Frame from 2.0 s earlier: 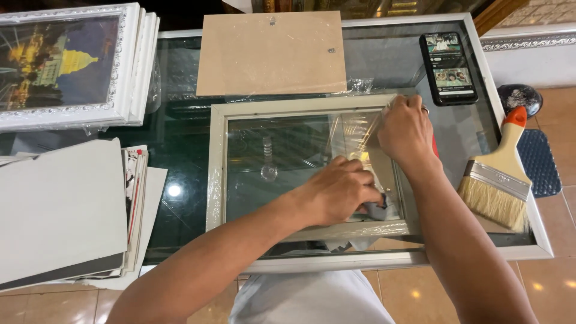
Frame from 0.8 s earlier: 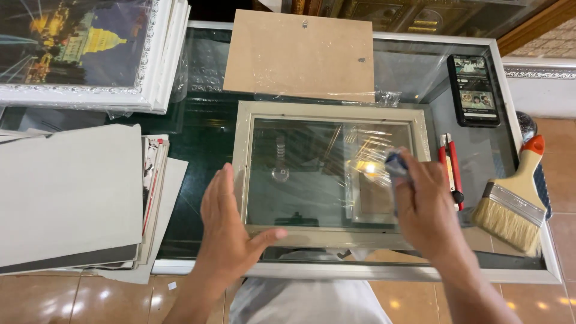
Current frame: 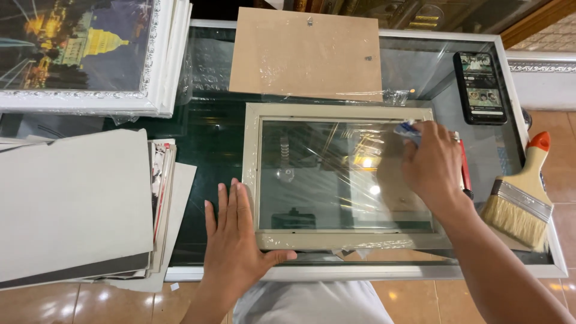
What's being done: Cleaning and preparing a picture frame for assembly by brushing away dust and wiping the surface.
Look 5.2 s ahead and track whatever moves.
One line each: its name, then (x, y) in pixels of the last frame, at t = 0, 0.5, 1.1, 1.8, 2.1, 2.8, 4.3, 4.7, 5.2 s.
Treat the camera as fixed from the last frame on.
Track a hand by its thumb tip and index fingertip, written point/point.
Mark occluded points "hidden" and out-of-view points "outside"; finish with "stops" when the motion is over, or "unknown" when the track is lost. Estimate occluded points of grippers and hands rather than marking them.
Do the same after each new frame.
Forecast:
grey and blue cloth: (409, 132) (269, 138) (295, 184) (393, 127) (328, 128) (396, 138) (318, 129) (371, 119) (419, 121)
left hand: (297, 261)/(235, 186) (298, 259)/(235, 187) (277, 233)/(234, 176) (253, 134)/(248, 110) (256, 136)/(246, 109) (261, 133)/(245, 103) (318, 133)/(307, 126) (364, 138)/(362, 125) (410, 137)/(406, 126)
right hand: (406, 143)/(411, 128) (276, 152)/(268, 136) (300, 197)/(290, 178) (394, 137)/(401, 123) (334, 141)/(337, 123) (395, 141)/(401, 127) (429, 114)/(429, 112) (426, 115)/(429, 108) (422, 122)/(428, 111)

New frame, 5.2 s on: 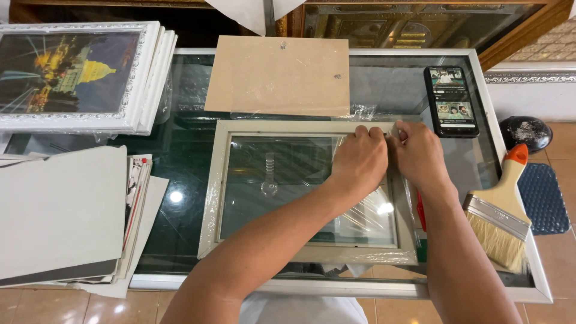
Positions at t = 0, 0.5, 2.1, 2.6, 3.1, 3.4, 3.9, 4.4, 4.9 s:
grey and blue cloth: (383, 137) (385, 155) (240, 201) (243, 237) (369, 185) (287, 185) (375, 166) (240, 185) (288, 156)
left hand: (375, 152)/(371, 142) (379, 166)/(379, 156) (239, 200)/(232, 192) (233, 231)/(233, 227) (242, 274)/(196, 206) (248, 268)/(199, 208) (245, 275)/(203, 195) stops

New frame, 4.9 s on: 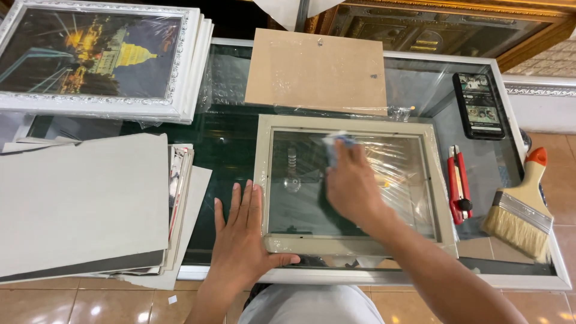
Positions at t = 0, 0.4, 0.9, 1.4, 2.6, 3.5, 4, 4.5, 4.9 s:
grey and blue cloth: (337, 147) (279, 143) (333, 149) (392, 141) (293, 139) (415, 130) (424, 174) (419, 219) (318, 210)
left hand: (300, 264)/(255, 184) (300, 264)/(254, 184) (302, 268)/(252, 182) (301, 259)/(253, 183) (295, 135)/(283, 129) (411, 141)/(407, 135) (419, 180)/(418, 173) (413, 216)/(427, 216) (303, 217)/(326, 218)
right hand: (331, 169)/(341, 140) (294, 165)/(277, 142) (336, 171)/(325, 145) (398, 167)/(396, 139) (428, 142)/(435, 140) (428, 141)/(433, 127) (428, 141)/(432, 130) stops

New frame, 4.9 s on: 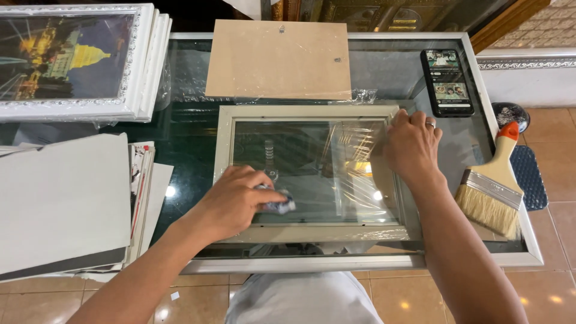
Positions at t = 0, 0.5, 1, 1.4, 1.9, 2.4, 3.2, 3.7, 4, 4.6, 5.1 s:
grey and blue cloth: (277, 202) (308, 216) (370, 177) (281, 152) (380, 144) (251, 162) (239, 151) (262, 117) (263, 207) (291, 195) (321, 121)
left hand: (263, 210)/(285, 210) (291, 207)/(295, 197) (253, 229)/(205, 165) (264, 249)/(210, 180) (261, 251)/(209, 181) (261, 249)/(210, 181) (257, 248)/(217, 176) (271, 247)/(214, 174) (272, 241)/(208, 176) (274, 245)/(208, 177) (320, 251)/(270, 170)
right hand: (389, 131)/(400, 119) (329, 224)/(304, 214) (373, 175)/(382, 163) (279, 173)/(289, 160) (377, 146)/(385, 132) (257, 157)/(260, 145) (252, 161)/(240, 145) (276, 128)/(262, 113) (282, 214)/(264, 198) (308, 209)/(289, 188) (337, 134)/(322, 116)

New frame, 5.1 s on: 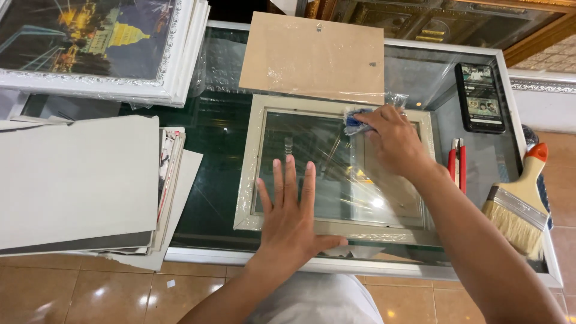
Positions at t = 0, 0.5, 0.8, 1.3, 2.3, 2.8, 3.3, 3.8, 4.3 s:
grey and blue cloth: (356, 121) (368, 162) (375, 147) (370, 214) (297, 114) (377, 123) (420, 138) (288, 120) (403, 140)
left hand: (348, 251)/(305, 166) (363, 246)/(320, 163) (378, 245)/(348, 169) (376, 233)/(353, 171) (297, 132)/(289, 123) (377, 143)/(367, 133) (418, 159)/(407, 144) (289, 143)/(281, 132) (409, 160)/(396, 149)
right hand: (371, 136)/(358, 117) (381, 175)/(366, 157) (389, 159)/(374, 142) (377, 215)/(371, 175) (422, 134)/(433, 141) (423, 134)/(432, 140) (429, 133)/(431, 136) (427, 132)/(430, 122) (431, 131)/(431, 125)

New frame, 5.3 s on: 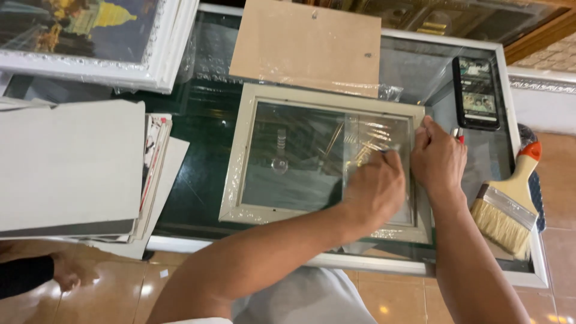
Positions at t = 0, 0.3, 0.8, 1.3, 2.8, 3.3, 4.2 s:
grey and blue cloth: (391, 153) (370, 135) (321, 105) (396, 109) (410, 139) (263, 113) (394, 151)
left hand: (398, 169)/(383, 162) (365, 155)/(359, 139) (320, 127)/(311, 116) (392, 132)/(388, 122) (259, 95)/(247, 75) (249, 97)/(248, 85) (257, 98)/(247, 84)
right hand: (425, 128)/(427, 118) (418, 130)/(429, 120) (422, 131)/(426, 123) (418, 133)/(425, 119) (407, 137)/(420, 119) (274, 124)/(276, 110) (387, 167)/(392, 145)

